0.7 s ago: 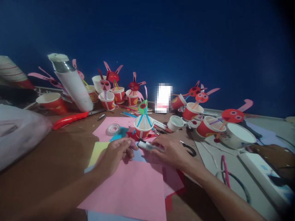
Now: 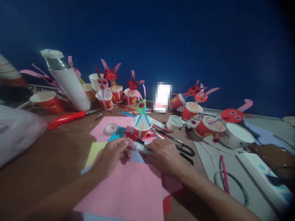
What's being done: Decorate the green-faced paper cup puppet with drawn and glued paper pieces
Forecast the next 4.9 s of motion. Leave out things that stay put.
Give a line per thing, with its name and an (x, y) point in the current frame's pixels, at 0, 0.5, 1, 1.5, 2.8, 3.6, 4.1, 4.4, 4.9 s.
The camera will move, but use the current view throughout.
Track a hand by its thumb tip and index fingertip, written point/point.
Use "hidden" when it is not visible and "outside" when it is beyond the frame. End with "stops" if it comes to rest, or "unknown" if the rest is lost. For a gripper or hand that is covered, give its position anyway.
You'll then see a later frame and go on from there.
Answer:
white glue stick: (143, 149) (145, 145) (145, 150) (141, 146) (151, 139) (141, 151) (138, 154) (133, 152) (134, 153)
left hand: (129, 140)/(132, 145) (129, 142)/(131, 145) (127, 147)/(130, 145) (125, 152)/(127, 150) (128, 142)/(131, 146) (132, 150)/(128, 131) (137, 160)/(138, 145) (131, 151)/(136, 143) (132, 153)/(138, 144)
right hand: (148, 154)/(151, 152) (149, 145)/(142, 143) (146, 146)/(141, 147) (145, 148)/(142, 153) (147, 147)/(146, 140) (142, 155)/(143, 149) (141, 160)/(140, 155) (140, 160)/(142, 155) (141, 158)/(143, 160)

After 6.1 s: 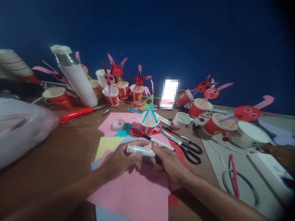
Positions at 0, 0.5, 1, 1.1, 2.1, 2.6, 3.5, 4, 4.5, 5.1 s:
white glue stick: (141, 150) (141, 150) (141, 150) (141, 150) (155, 141) (154, 142) (161, 147) (160, 155) (153, 162) (163, 146)
small pink paper cutout with drawn marks: hidden hidden hidden hidden hidden (135, 135) (145, 147) (147, 148) (142, 149) (146, 151)
left hand: (142, 154)/(146, 144) (141, 153)/(146, 143) (142, 155)/(147, 143) (143, 155)/(147, 142) (132, 132)/(130, 137) (135, 134)/(135, 138) (143, 147)/(141, 150) (142, 144)/(148, 149) (144, 146)/(146, 154) (144, 147)/(148, 151)
right hand: (154, 143)/(155, 164) (153, 142)/(157, 164) (154, 141)/(154, 164) (152, 145)/(150, 156) (164, 136)/(163, 142) (164, 138)/(163, 141) (150, 150)/(151, 148) (155, 152)/(151, 150) (153, 157)/(144, 152) (159, 149)/(157, 146)

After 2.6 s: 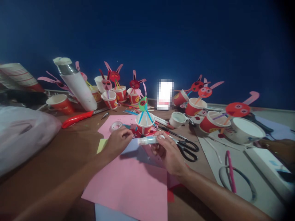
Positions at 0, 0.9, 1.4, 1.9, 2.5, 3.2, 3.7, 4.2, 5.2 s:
white glue stick: (148, 141) (155, 145) (154, 153) (148, 159) (154, 143) (149, 147) (150, 147) stops
small pink paper cutout with drawn marks: (132, 135) (140, 146) (142, 146) (138, 147) (141, 149) hidden hidden hidden hidden
left hand: (132, 135)/(132, 138) (138, 145)/(136, 149) (137, 143)/(143, 147) (139, 145)/(141, 152) (139, 146)/(143, 149) (133, 139)/(144, 144) (133, 137)/(145, 146) (130, 135)/(146, 144) (131, 136)/(147, 146)
right hand: (157, 136)/(157, 139) (145, 148)/(145, 147) (149, 150)/(146, 149) (148, 155)/(139, 150) (152, 146)/(150, 143) (146, 150)/(145, 147) stops

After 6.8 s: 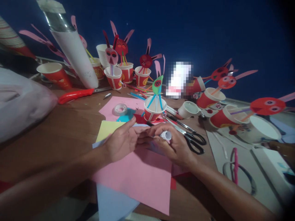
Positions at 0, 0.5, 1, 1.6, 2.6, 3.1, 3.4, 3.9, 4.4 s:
white glue stick: (165, 136) (165, 133) (163, 134) (161, 127) (164, 123) (164, 121) (154, 119) (144, 126) (144, 125)
small pink paper cutout with drawn marks: hidden hidden hidden (150, 140) (141, 128) (140, 128) (144, 139) hidden hidden
left hand: (136, 118)/(157, 131) (139, 121)/(155, 132) (141, 122)/(155, 137) (154, 142)/(158, 137) (145, 129)/(148, 131) (143, 128)/(149, 128) (145, 139)/(155, 132) (143, 137)/(154, 129) (140, 133)/(151, 125)
right hand: (156, 139)/(156, 138) (158, 136)/(158, 133) (157, 136)/(156, 135) (166, 120)/(163, 122) (177, 112)/(169, 115) (179, 112)/(168, 118) (162, 124)/(157, 120) (155, 130)/(145, 142) (151, 134)/(147, 134)

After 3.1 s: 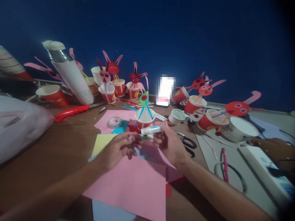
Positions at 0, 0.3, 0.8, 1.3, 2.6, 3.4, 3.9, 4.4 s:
white glue stick: (152, 130) (143, 129) (135, 137) (135, 136) (134, 136) (141, 143) stops
small pink paper cutout with drawn marks: (132, 139) (134, 149) hidden hidden hidden hidden hidden hidden
left hand: (134, 138)/(140, 137) (135, 149)/(144, 141) (134, 147)/(144, 138) (131, 143)/(140, 135) (133, 147)/(142, 137) (143, 160)/(149, 155) (143, 161)/(149, 157) (144, 163)/(150, 159)
right hand: (163, 122)/(156, 127) (150, 133)/(147, 130) (145, 139)/(137, 151) (141, 143)/(139, 144) (147, 142)/(149, 145) (155, 142)/(153, 140) (156, 134)/(153, 129) (152, 138)/(149, 134)

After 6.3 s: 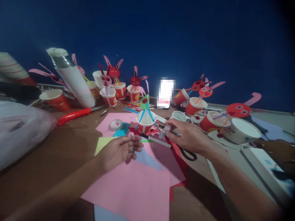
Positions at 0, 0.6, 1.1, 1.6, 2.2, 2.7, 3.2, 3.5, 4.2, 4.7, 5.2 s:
small pink paper cutout with drawn marks: (131, 136) (140, 144) (140, 149) (140, 151) (141, 146) (141, 146) (139, 143) (132, 131) (136, 128) stops
left hand: (133, 136)/(139, 139) (136, 145)/(144, 145) (140, 150)/(148, 155) (139, 154)/(149, 154) (139, 148)/(139, 143) (140, 147)/(138, 146) (137, 142)/(137, 145) (131, 131)/(131, 133) (134, 129)/(134, 130) (136, 130)/(136, 129) (135, 130)/(135, 128)
right hand: (169, 133)/(165, 126) (165, 133)/(162, 124) (150, 148)/(144, 147) (149, 151)/(144, 152) (145, 147)/(147, 149) (144, 147)/(146, 150) (144, 147)/(143, 147) (144, 150)/(142, 148) (144, 153)/(140, 154) stops

